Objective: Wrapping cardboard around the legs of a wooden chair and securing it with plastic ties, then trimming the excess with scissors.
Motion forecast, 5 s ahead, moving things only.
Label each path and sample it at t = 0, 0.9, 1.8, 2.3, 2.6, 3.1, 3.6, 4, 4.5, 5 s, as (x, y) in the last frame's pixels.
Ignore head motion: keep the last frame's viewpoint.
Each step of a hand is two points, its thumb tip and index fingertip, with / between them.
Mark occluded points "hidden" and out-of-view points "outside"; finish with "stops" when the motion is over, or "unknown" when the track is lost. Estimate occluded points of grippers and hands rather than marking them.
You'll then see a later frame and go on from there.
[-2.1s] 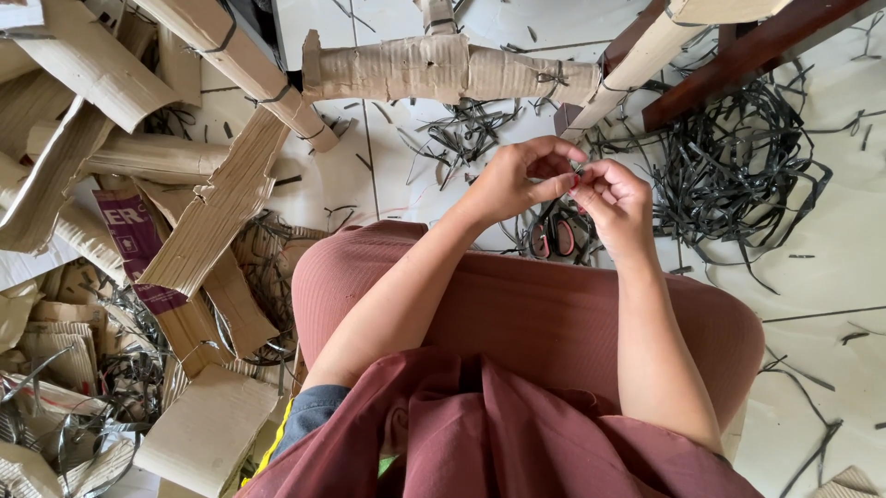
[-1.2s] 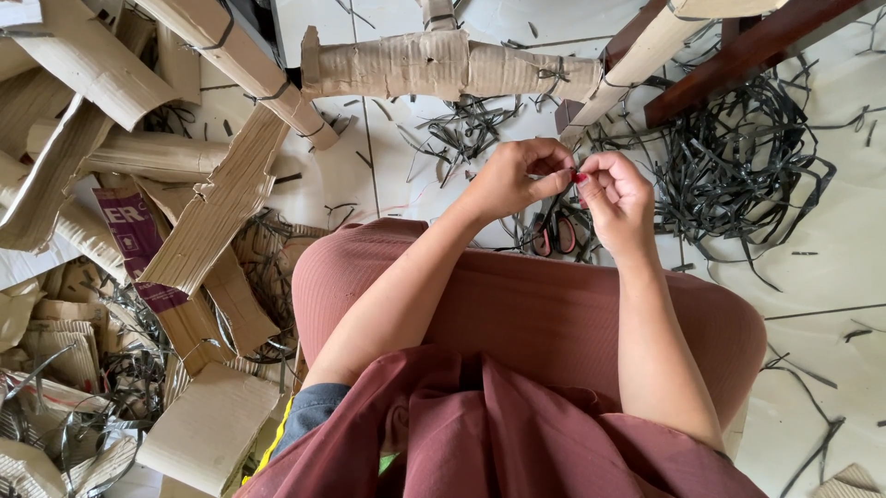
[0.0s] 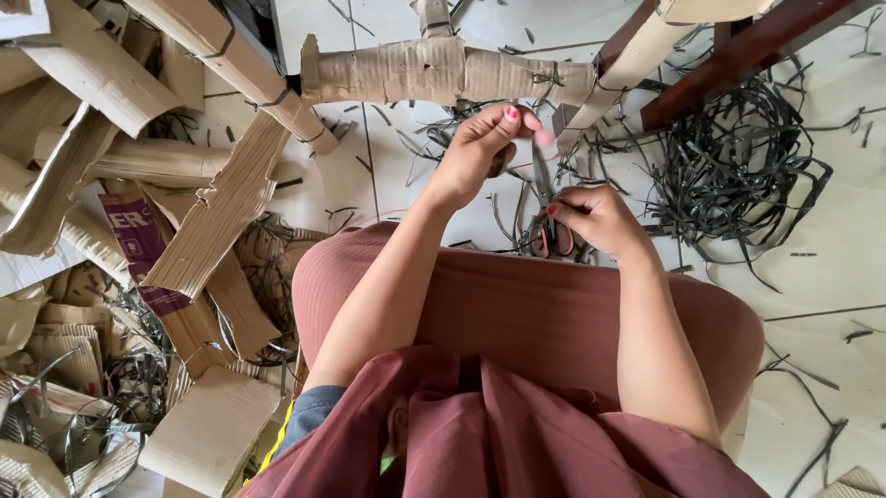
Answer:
black plastic tie: (537, 159) (563, 167) (571, 155) (550, 166) (532, 178) (559, 163) (557, 162) (562, 162) stops
left hand: (514, 105)/(538, 122) (514, 110)/(556, 163) (509, 127)/(524, 135) (514, 120)/(542, 129) (544, 133)/(564, 134) (562, 154)/(562, 141) (556, 141)/(567, 144) (555, 153)/(561, 151) (573, 163)/(571, 165) (563, 168)/(564, 167)
right hand: (541, 208)/(558, 223) (583, 165)/(588, 162) (632, 150)/(624, 160) (566, 188)/(566, 182) (525, 183)/(536, 171) (550, 172)/(549, 170) (547, 171)/(539, 180) (560, 165)/(574, 157) (562, 162)/(574, 163) (560, 166)/(570, 166)

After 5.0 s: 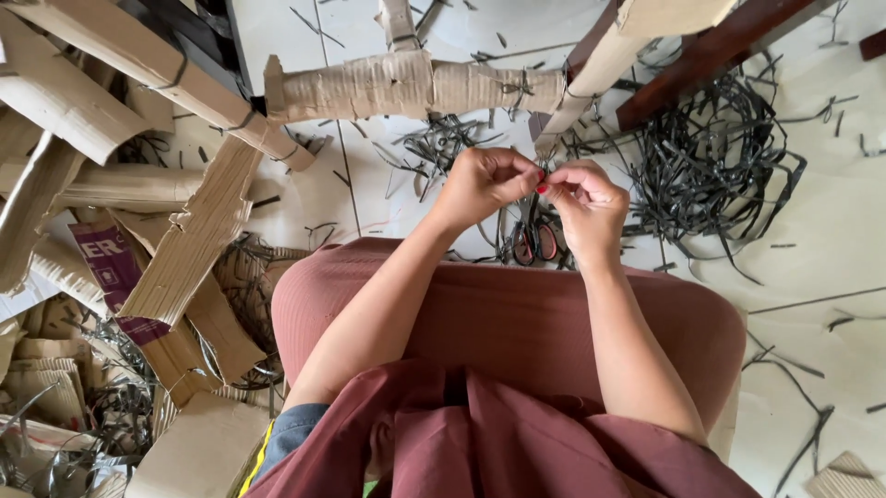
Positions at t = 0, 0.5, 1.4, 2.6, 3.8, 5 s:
black plastic tie: (544, 173) (543, 170) (539, 175) (545, 176) (435, 109) (428, 121)
rolled corrugated cardboard piece: (352, 87) (352, 87) (352, 87) (352, 87) (352, 87) (359, 63)
left hand: (538, 180)/(540, 178) (539, 184)/(540, 173) (508, 137)/(513, 141) (527, 203)/(523, 173) (432, 134)/(447, 124) (439, 153)/(410, 136)
right hand: (535, 178)/(545, 177) (547, 179)/(546, 173) (576, 169)/(568, 171) (630, 156)/(602, 165) (441, 78)/(445, 80) (425, 115)/(444, 84)

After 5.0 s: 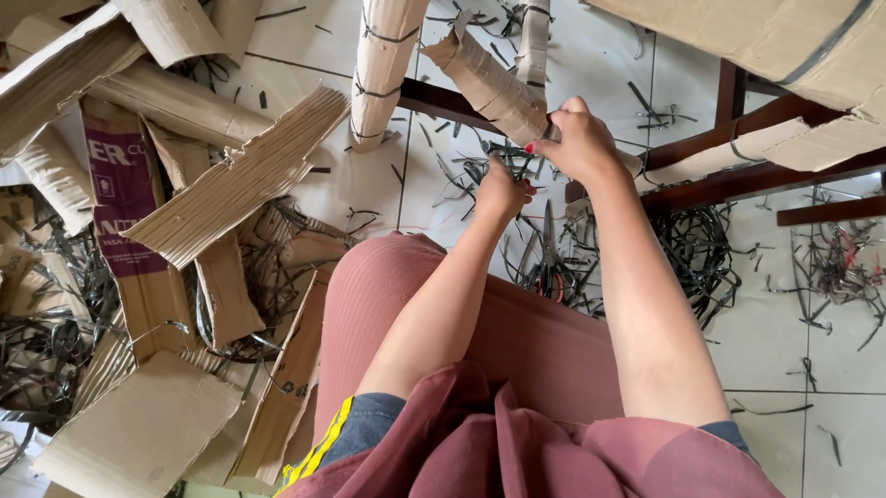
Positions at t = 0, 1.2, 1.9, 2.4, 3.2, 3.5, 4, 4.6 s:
black plastic tie: (523, 155) (542, 158) (557, 147) (560, 148) (551, 131) (554, 135) (555, 139) (547, 139)
left hand: (523, 185)/(494, 161) (547, 189)/(540, 183) (536, 197)/(533, 194) (559, 147)/(571, 130) (535, 152)/(532, 81) (541, 153)/(551, 100) (552, 150)/(551, 145) (528, 179)/(540, 179)
right hand: (529, 150)/(551, 131) (558, 144)/(542, 139) (556, 143)/(559, 140) (573, 151)/(566, 157) (556, 141)/(550, 143) (573, 153)/(560, 154) (559, 155)/(555, 147) (571, 111)/(555, 106)

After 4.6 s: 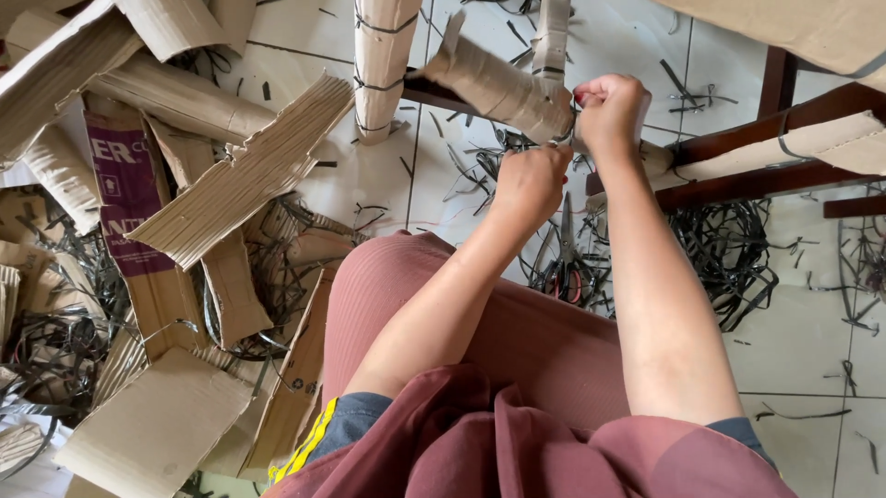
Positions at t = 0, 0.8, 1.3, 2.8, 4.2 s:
black plastic tie: (568, 130) (580, 111) (579, 117) (587, 120) (574, 118)
left hand: (546, 174)/(559, 174) (576, 140)/(582, 142) (575, 121)/(572, 118) (573, 121)/(581, 121) (560, 222)/(572, 229)
right hand: (595, 98)/(576, 93) (600, 107)/(598, 100) (590, 124)/(586, 139) (594, 120)/(588, 134) (609, 84)/(606, 81)

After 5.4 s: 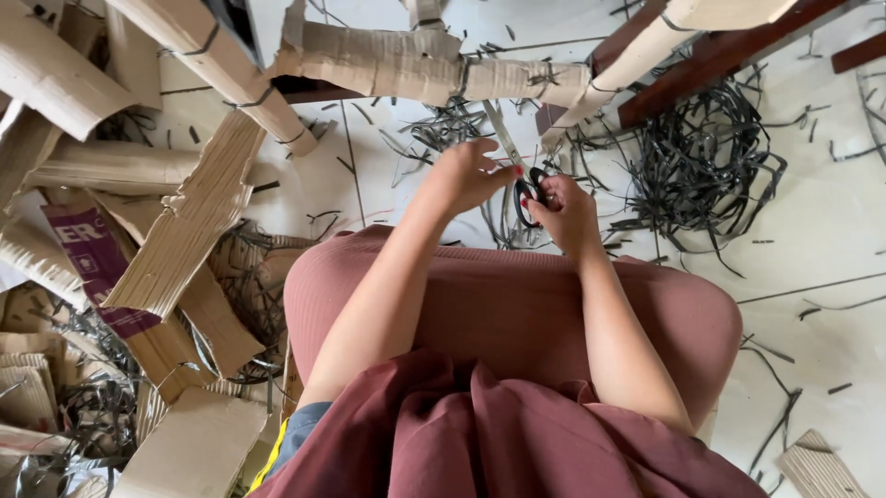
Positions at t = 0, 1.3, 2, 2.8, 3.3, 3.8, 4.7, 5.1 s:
scissors with black and red handles: (518, 166) (530, 176) (509, 186) (509, 179) (477, 177) (467, 151) (482, 175) (563, 217)
left hand: (514, 172)/(494, 150) (556, 182)/(542, 104) (460, 52)/(454, 73) (436, 63)/(451, 61) (438, 75)/(437, 73) (429, 84)/(433, 81) (433, 106)/(437, 107) (480, 191)/(483, 176)
right hand: (531, 203)/(542, 191) (513, 192)/(536, 181) (506, 214)/(506, 207) (499, 214)/(501, 209) (504, 201)/(467, 227) (473, 156)/(459, 198) (487, 194)/(497, 214) (563, 238)/(586, 248)

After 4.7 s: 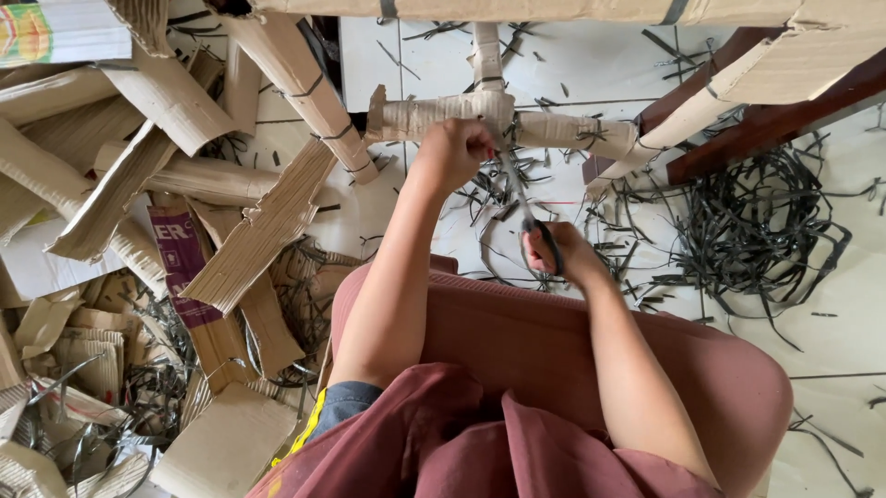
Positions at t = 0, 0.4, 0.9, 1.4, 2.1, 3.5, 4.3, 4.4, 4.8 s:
scissors with black and red handles: (527, 214) (604, 263) (589, 260) (580, 264) stops
black plastic tie: hidden hidden (486, 241) (486, 241) (486, 241) (462, 130) (470, 153) stops
rolled corrugated cardboard piece: (432, 116) (432, 116) (432, 116) (432, 116) (432, 116) (399, 126) (387, 137) (388, 136) (379, 141)
left hand: (489, 149)/(492, 150) (524, 229)/(528, 216) (554, 325)/(547, 310) (562, 329)/(544, 322) (548, 333)/(524, 329) (443, 162)/(463, 162) (465, 185)/(435, 154) (469, 176)/(457, 151) (489, 159)/(482, 132)
right hand: (531, 232)/(539, 252) (603, 284)/(626, 296) (593, 250)/(594, 248) (563, 227)/(560, 229) (513, 284)/(518, 267) (452, 96)/(462, 86) (449, 142)/(466, 123) (449, 141)/(463, 119) (449, 142)/(467, 132)

